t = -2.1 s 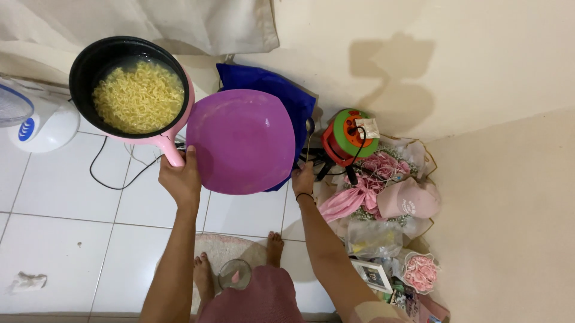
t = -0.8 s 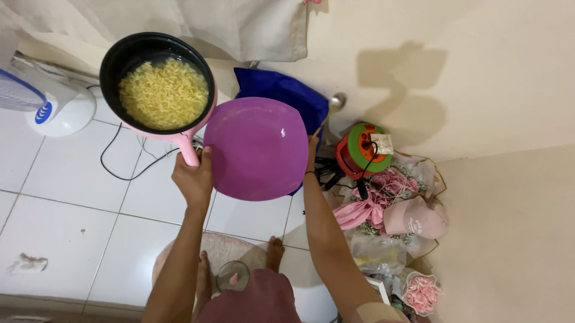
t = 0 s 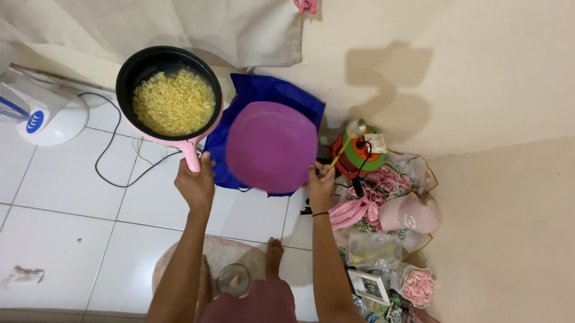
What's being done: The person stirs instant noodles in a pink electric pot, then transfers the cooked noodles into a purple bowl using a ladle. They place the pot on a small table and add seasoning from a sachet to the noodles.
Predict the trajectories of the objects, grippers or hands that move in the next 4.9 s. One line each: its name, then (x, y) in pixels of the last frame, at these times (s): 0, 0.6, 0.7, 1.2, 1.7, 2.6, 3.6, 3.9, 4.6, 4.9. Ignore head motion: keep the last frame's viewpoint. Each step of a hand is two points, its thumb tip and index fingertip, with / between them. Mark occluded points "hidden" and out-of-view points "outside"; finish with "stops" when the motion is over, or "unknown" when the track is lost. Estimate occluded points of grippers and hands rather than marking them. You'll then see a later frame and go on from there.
pink electric pot: (170, 95) (170, 101) (176, 104) (192, 126) (207, 142) (245, 139) (245, 153) (238, 148) (239, 131) (243, 114)
purple plastic bowl: (271, 147) (271, 120) (290, 131) stops
gold metal ladle: (346, 145) (320, 139) (325, 141) (320, 142) (252, 158) (305, 133) (292, 173) (286, 162) (282, 137) (287, 122)
yellow instant noodles: (173, 103) (172, 108) (178, 111) (192, 130) (205, 147) (244, 142) (240, 162) (231, 155) (232, 136) (236, 120)
left hand: (207, 152)/(203, 163) (192, 162)/(188, 176) (191, 165)/(187, 181) (185, 194)/(179, 203) (188, 210)/(179, 226) (238, 204)/(235, 217) (238, 215)/(238, 232) (228, 210)/(230, 231) (226, 189)/(225, 209) (233, 169)/(232, 189)
right hand: (314, 165)/(324, 172) (294, 147)/(300, 154) (304, 148)/(307, 155) (327, 181)/(323, 186) (300, 181)/(305, 178) (340, 147)/(341, 142) (311, 172)/(308, 169) (312, 169)/(305, 155) (314, 126)/(299, 129) (314, 113)/(298, 115)

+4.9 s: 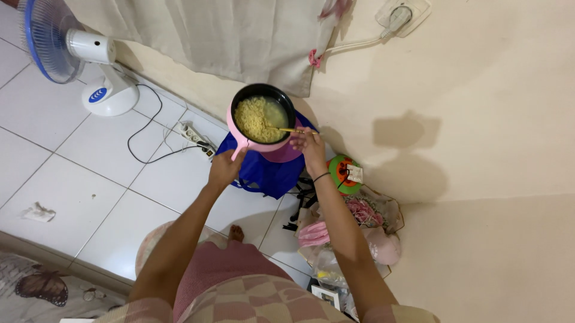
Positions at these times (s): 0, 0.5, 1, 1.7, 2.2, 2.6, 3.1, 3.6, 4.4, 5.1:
pink electric pot: (261, 117) (260, 104) (256, 105) (261, 113) (265, 127) (263, 127) (260, 126) (262, 126) (258, 126) (271, 125)
gold metal ladle: (288, 130) (284, 120) (282, 115) (290, 111) (294, 126) (293, 129) (286, 122) (285, 129) (290, 116) (293, 132)
yellow instant noodles: (256, 119) (254, 108) (252, 109) (258, 115) (263, 127) (260, 128) (259, 127) (264, 129) (259, 128) (268, 125)
left hand: (245, 149)/(240, 164) (246, 137)/(241, 153) (243, 140)/(239, 156) (255, 148)/(253, 164) (262, 160)/(261, 176) (262, 160)/(261, 176) (260, 160)/(260, 177) (261, 159)/(262, 176) (256, 161)/(256, 176) (269, 160)/(268, 177)
right hand: (307, 128)/(296, 128) (306, 119)/(296, 119) (310, 114)/(299, 114) (311, 105)/(304, 107) (304, 126)/(308, 128) (302, 126)/(309, 133) (304, 118)/(311, 125) (294, 128)/(302, 128) (303, 109)/(311, 112) (305, 130)/(309, 132)

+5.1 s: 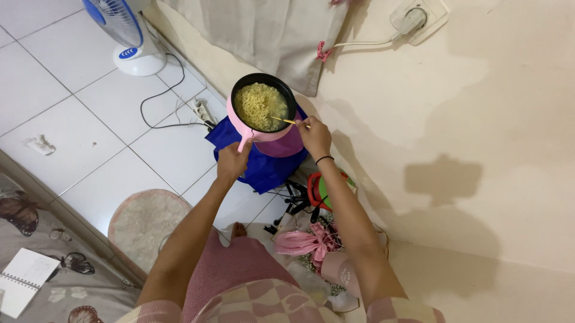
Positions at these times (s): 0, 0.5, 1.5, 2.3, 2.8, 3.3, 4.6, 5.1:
pink electric pot: (262, 106) (265, 109) (260, 110) (263, 106) (264, 104) (267, 105) (252, 99) (246, 100)
gold metal ladle: (285, 120) (291, 115) (269, 125) (271, 128) (274, 127) (281, 121) (308, 102) (314, 109)
yellow instant noodles: (260, 106) (262, 107) (253, 112) (256, 109) (257, 107) (258, 108) (271, 97) (270, 103)
left hand: (251, 141)/(247, 158) (254, 144)/(249, 161) (250, 141)/(248, 158) (247, 135)/(252, 153) (247, 133)/(252, 152) (249, 133)/(253, 152) (241, 131)/(245, 147) (235, 132)/(241, 148)
right hand: (297, 122)/(302, 126) (298, 116)/(304, 121) (276, 127)/(282, 131) (279, 131)/(285, 136) (283, 132)/(287, 137) (295, 123)/(301, 131) (325, 106)/(331, 114) (332, 116)/(336, 125)

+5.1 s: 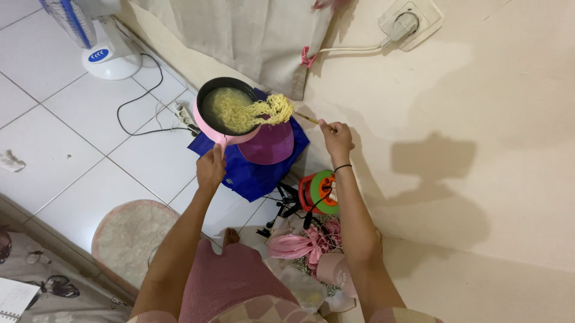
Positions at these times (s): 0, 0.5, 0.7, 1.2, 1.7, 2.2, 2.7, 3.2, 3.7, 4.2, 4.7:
pink electric pot: (227, 109) (229, 109) (230, 112) (234, 114) (238, 114) (243, 115) (239, 124) (235, 121) (226, 117) (231, 110) (239, 106)
gold metal ladle: (300, 115) (296, 133) (291, 139) (284, 141) (292, 134) (288, 151) (285, 128) (287, 115) (304, 113) (281, 151) (287, 154)
yellow instant noodles: (253, 111) (253, 114) (254, 115) (247, 117) (248, 113) (253, 115) (247, 123) (245, 119) (237, 116) (243, 111) (249, 107)
left hand: (217, 145)/(224, 161) (219, 143)/(225, 160) (220, 145)/(225, 161) (222, 147)/(228, 162) (223, 147)/(228, 163) (226, 150)/(231, 167) (219, 158)/(223, 176) (217, 156)/(221, 173) (212, 152)/(219, 169) (217, 146)/(224, 164) (223, 142)/(227, 160)
right hand: (319, 122)/(324, 130) (312, 140)/(314, 147) (305, 143)/(305, 151) (297, 144)/(297, 149) (302, 142)/(304, 147) (296, 156)/(298, 162) (293, 136)/(291, 142) (307, 131)/(305, 136) (325, 132)/(323, 137) (295, 156)/(295, 157) (304, 161)/(305, 168)

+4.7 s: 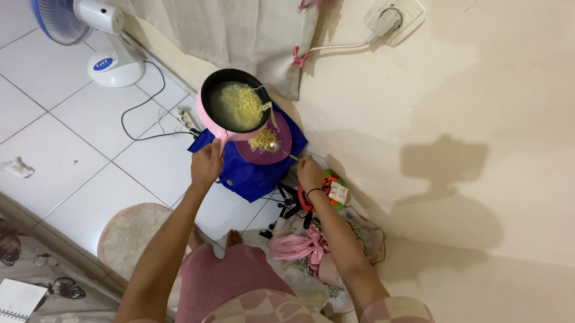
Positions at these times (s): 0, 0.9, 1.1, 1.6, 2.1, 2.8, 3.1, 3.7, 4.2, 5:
pink electric pot: (234, 104) (229, 116) (227, 123) (230, 126) (230, 122) (230, 106) (227, 98) (223, 93) (218, 90) (221, 97)
gold metal ladle: (285, 153) (279, 116) (276, 105) (268, 86) (260, 128) (293, 95) (293, 130) (289, 117) (271, 101) (258, 78)
yellow instant noodles: (243, 105) (241, 118) (240, 122) (239, 128) (237, 125) (238, 109) (236, 101) (233, 96) (226, 93) (228, 101)
left hand: (218, 140)/(224, 158) (206, 153)/(212, 173) (206, 157)/(209, 181) (210, 162)/(215, 180) (210, 156)/(212, 174) (206, 139)/(210, 160) (203, 132)/(205, 153) (196, 126)/(198, 147) (191, 122)/(194, 145) (191, 128)/(189, 149)
right hand: (302, 158)/(303, 166) (292, 127)/(289, 132) (296, 122)/(292, 126) (300, 105)/(299, 107) (278, 128)/(278, 129) (318, 126)/(320, 120) (310, 150)/(307, 150) (307, 142)/(302, 141) (300, 126)/(300, 124) (286, 86)/(287, 85)

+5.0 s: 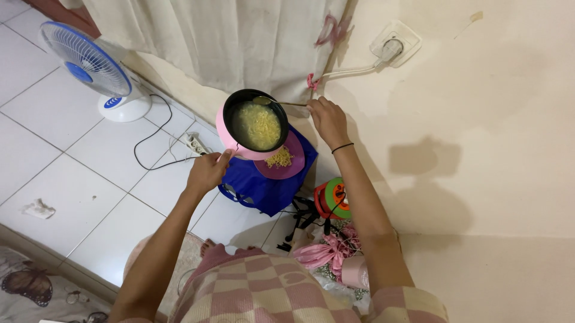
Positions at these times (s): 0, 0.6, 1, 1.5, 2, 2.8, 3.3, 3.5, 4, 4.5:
pink electric pot: (253, 123) (255, 120) (257, 118) (256, 121) (256, 119) (260, 122) (261, 123) (263, 123) (264, 128) (261, 125)
gold metal ladle: (281, 102) (292, 114) (296, 120) (287, 134) (276, 141) (278, 151) (279, 153) (281, 153) (280, 144) (284, 133)
yellow instant noodles: (260, 126) (262, 123) (264, 126) (258, 135) (251, 132) (253, 135) (254, 136) (256, 137) (256, 139) (256, 127)
left hand: (231, 152)/(228, 171) (233, 147)/(228, 165) (236, 146)/(228, 163) (235, 148)/(226, 165) (237, 144)/(230, 164) (240, 147)/(235, 166) (242, 147)/(236, 168) (243, 148)/(237, 168) stops
right hand: (308, 107)/(307, 106) (314, 113)/(317, 114) (317, 121)/(318, 119) (310, 132)/(311, 132) (291, 142)/(297, 145) (293, 158)/(299, 162) (294, 160)/(301, 166) (296, 159)/(303, 165) (298, 143)/(310, 151) (304, 135)/(312, 143)

